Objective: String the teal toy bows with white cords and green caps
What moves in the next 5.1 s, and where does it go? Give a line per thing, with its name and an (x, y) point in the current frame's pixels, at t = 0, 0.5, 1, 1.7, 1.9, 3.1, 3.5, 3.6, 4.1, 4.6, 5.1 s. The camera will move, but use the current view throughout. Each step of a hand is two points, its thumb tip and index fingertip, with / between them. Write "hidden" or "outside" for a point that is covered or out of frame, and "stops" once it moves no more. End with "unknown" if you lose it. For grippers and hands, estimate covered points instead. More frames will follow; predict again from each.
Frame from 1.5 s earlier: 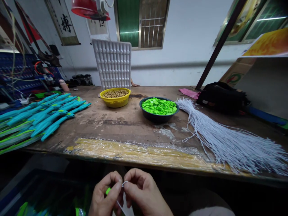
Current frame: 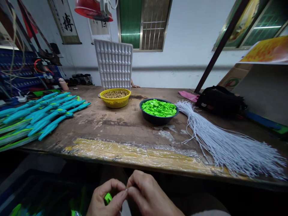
teal and green toy bow: hidden outside outside outside outside outside (190, 205) (204, 195) (149, 168) (105, 146) (119, 154)
white bow cord: (126, 193) outside outside outside outside (136, 193) (146, 192) (150, 192) (111, 172) (67, 150) (71, 167)
right hand: (132, 191)/(129, 195) (130, 190)/(129, 197) (129, 192)/(124, 198) (134, 184)/(131, 194) (129, 188)/(124, 187) outside (154, 120)/(155, 120) (153, 114)/(154, 112) (153, 114)/(155, 113) (155, 107)/(157, 107) (129, 154)/(127, 144)

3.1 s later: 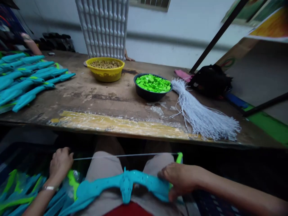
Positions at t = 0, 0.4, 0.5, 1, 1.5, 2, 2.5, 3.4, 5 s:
teal and green toy bow: (126, 185) (169, 159) (181, 152) (140, 135) (96, 117) (110, 124) (124, 132) (127, 132) (63, 119)
white bow cord: (126, 155) (136, 153) (139, 153) (104, 140) (49, 120) (58, 136) (70, 159) (80, 156) hidden
green plastic cap: hidden hidden hidden hidden hidden (121, 120) (132, 131) (134, 132) hidden
right hand: (173, 200)/(162, 179) (147, 96)/(148, 95) (146, 90)/(148, 88) (147, 91)/(149, 89) (149, 82)/(151, 83) (121, 122)/(119, 113) (135, 124)/(132, 128) (138, 127)/(135, 128) (145, 84)/(146, 84)

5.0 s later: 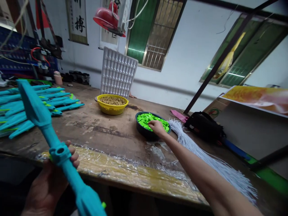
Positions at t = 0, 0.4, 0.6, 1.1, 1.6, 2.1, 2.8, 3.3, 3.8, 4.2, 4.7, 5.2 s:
teal and green toy bow: (62, 157) (75, 153) (84, 159) (103, 165) (111, 191) (115, 213) outside outside outside outside outside outside
white bow cord: hidden (96, 159) (105, 167) (124, 184) (148, 214) outside outside outside (167, 194) (165, 208) (159, 202) (156, 198)
green plastic cap: hidden hidden hidden (132, 142) (121, 195) (121, 207) outside outside outside outside outside outside
left hand: (56, 155)/(66, 143) (57, 152)/(91, 142) (75, 157)/(103, 148) (96, 153)/(119, 168) (107, 169)/outside (113, 182)/outside outside outside outside outside outside outside
right hand: (146, 122)/(147, 122) (139, 121)/(141, 121) (143, 118)/(144, 119) (132, 143)/(130, 141) (122, 195)/(118, 186) (122, 197)/(118, 203) outside outside outside outside outside outside

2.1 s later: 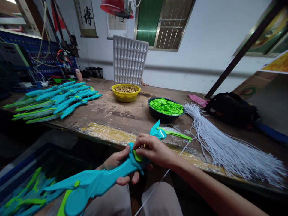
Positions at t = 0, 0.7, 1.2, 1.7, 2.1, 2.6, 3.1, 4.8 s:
teal and green toy bow: (134, 160) (132, 166) (137, 178) (131, 171) (128, 172) (131, 169) (133, 170) hidden
white bow cord: (162, 179) (158, 192) (167, 170) (173, 153) (170, 160) (165, 156) (164, 153) hidden
green plastic cap: (137, 156) (136, 161) (142, 184) (133, 172) (129, 176) (133, 174) (135, 175) hidden
left hand: (131, 142)/(148, 171) (142, 170)/(146, 179) (146, 195)/(142, 195) (139, 178)/(135, 182) (136, 183)/(126, 195) (141, 179)/(136, 175) (143, 179)/(138, 177) unknown
right hand: (137, 151)/(135, 153) (140, 162)/(139, 165) (143, 185)/(139, 178) (141, 171)/(137, 162) (137, 184)/(132, 173) (141, 182)/(137, 173) (143, 184)/(138, 174) unknown

